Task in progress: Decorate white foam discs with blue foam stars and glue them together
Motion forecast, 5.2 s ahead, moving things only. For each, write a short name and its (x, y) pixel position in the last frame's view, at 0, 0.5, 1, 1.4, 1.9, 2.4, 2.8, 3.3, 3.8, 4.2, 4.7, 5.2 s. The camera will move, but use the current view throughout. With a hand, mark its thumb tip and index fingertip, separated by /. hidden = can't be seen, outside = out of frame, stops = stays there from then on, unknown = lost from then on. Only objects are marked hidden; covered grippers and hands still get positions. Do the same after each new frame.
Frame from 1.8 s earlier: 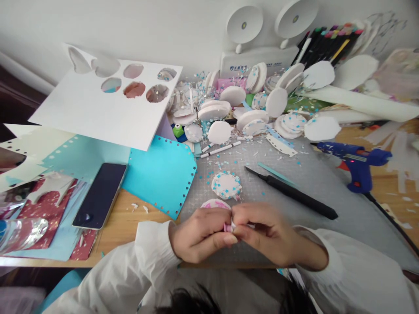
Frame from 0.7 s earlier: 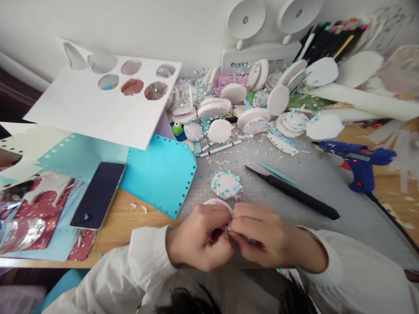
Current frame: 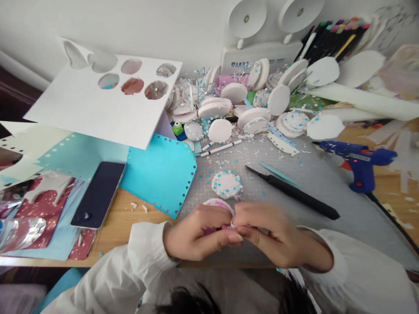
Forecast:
small pink foam piece: (228, 227) (234, 227) (232, 223) (229, 226) (224, 227) (232, 260) (250, 284) (223, 215) (224, 210) (228, 218) (220, 217) (224, 207)
small white foam scrap: (233, 225) (240, 229) (238, 225) (271, 198) (271, 219) hidden hidden hidden hidden hidden hidden hidden
left hand: (243, 239)/(234, 251) (241, 232)/(239, 249) (239, 229)/(236, 246) (224, 220)/(221, 240) (231, 242)/(231, 248) (226, 273)/(239, 237) (245, 286)/(251, 243) (226, 210)/(227, 194) (230, 217)/(223, 226) (228, 215)/(217, 235) (228, 229)/(219, 230) (230, 234)/(222, 234)
right hand: (238, 232)/(242, 247) (242, 226)/(245, 247) (244, 221)/(245, 239) (272, 195)/(279, 216) (280, 214)/(261, 213) outside/(314, 308) outside/(286, 289) (228, 218)/(232, 223) (230, 222)/(231, 226) (230, 221)/(238, 231) (237, 205)/(235, 217) (226, 222)/(238, 237)

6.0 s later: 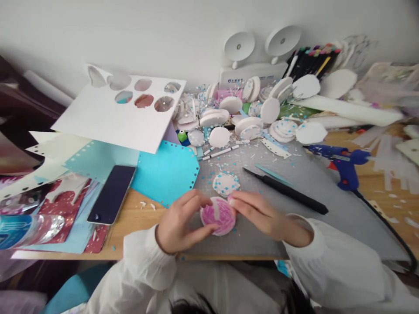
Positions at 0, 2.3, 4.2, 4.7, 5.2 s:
pink-colored foam disc: (218, 215) (200, 213) (190, 213) (208, 186) (213, 196)
blue hot glue gun: (340, 160) (340, 160) hidden (412, 148) (336, 175)
left hand: (220, 227)/(215, 210) (204, 218)/(191, 197) (160, 215)/(189, 189) (187, 188)/(213, 168) (190, 188)/(215, 175)
right hand: (231, 201)/(240, 216) (384, 286)/(336, 261) unknown

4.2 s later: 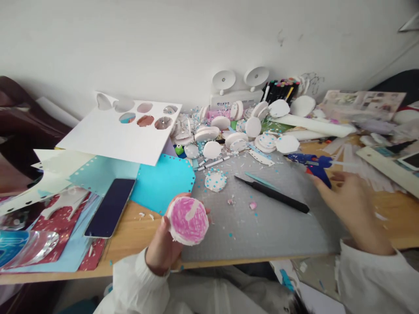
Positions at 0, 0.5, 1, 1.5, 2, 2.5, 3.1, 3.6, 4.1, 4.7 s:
pink-colored foam disc: (188, 220) (204, 191) (206, 194) (208, 196) stops
blue hot glue gun: hidden (363, 152) (305, 173) (260, 190) (258, 192) (260, 192) (262, 194) (264, 196) (269, 199) (276, 203)
left hand: (163, 214)/(187, 194) (186, 190)/(208, 175) (188, 191)/(210, 182) (191, 194)/(214, 184) (194, 196)/(216, 186) (189, 194)/(213, 183) (191, 195)/(214, 184) (193, 197)/(215, 185) (190, 195)/(212, 182) (192, 199)/(214, 185)

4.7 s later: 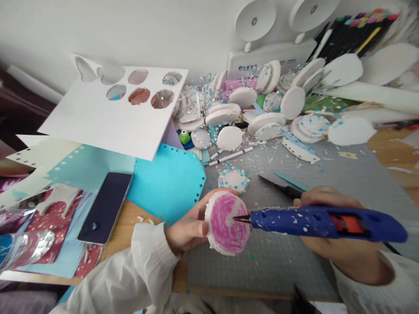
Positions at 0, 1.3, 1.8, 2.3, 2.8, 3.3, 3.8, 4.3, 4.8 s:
pink-colored foam disc: (228, 222) (218, 217) (223, 218) (224, 218) (223, 219) (222, 225) (222, 224) (228, 227) (234, 232)
blue hot glue gun: (324, 223) (391, 215) (410, 205) outside stops
small pink foam piece: (284, 222) (284, 222) (284, 222) (284, 222) (271, 212) (248, 205) (263, 201) (263, 210) (248, 219)
left hand: (202, 230)/(233, 195) (189, 189)/(242, 200) (194, 196)/(242, 199) (196, 196)/(241, 198) (193, 198)/(240, 197) (191, 203)/(239, 200) (193, 208)/(239, 193) (202, 217)/(240, 200) (212, 228)/(241, 203)
right hand: (291, 219)/(301, 206) (389, 215)/(416, 212) unknown

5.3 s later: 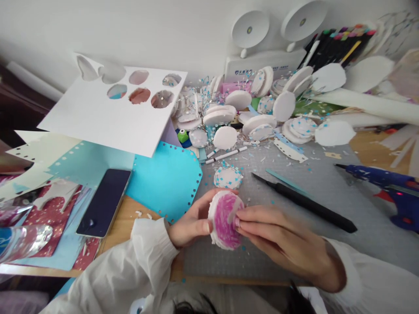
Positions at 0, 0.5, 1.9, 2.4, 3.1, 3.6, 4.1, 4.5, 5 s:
pink-colored foam disc: (227, 220) (228, 221) (213, 211) (214, 214) (216, 210) (216, 211) (218, 213) stops
blue hot glue gun: (397, 188) (397, 188) (397, 188) (366, 184) (310, 177) (290, 197) stops
small pink foam piece: (236, 222) (234, 219) hidden hidden (217, 206) (220, 208) (222, 209) stops
left hand: (209, 227)/(234, 195) (211, 231)/(234, 194) (218, 208)/(227, 194) (220, 212)/(228, 197) (200, 197)/(230, 187) (193, 203)/(225, 187) (196, 209)/(226, 188) stops

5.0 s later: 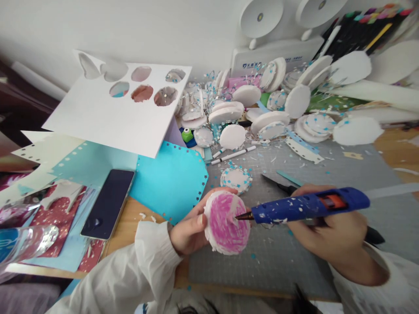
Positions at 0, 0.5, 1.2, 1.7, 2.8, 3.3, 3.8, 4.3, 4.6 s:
pink-colored foam disc: (227, 222) (227, 221) (229, 222) (228, 222) (222, 220) (217, 224) (216, 236) (218, 232) (224, 228)
blue hot glue gun: (310, 207) (315, 211) (318, 215) (318, 214) (347, 216) (391, 214) outside stops
white foam disc with blue stars: (236, 179) (236, 179) (236, 179) (236, 179) (236, 179) (236, 179) (236, 179) (245, 174) (248, 210)
small pink foam piece: (232, 218) (231, 218) (233, 216) (232, 216) (225, 211) (221, 215) (220, 230) (222, 226) (228, 219)
left hand: (202, 219)/(231, 193) (202, 218)/(231, 192) (206, 218)/(235, 192) (205, 219)/(234, 193) (191, 205)/(232, 194) (191, 195)/(237, 203) (195, 198)/(243, 220) (198, 194)/(245, 219) (202, 190)/(251, 221)
right hand: (285, 206)/(297, 213) (288, 205)/(299, 208) (290, 207)/(302, 207) (292, 204)/(302, 205) (328, 222)/(347, 220) unknown

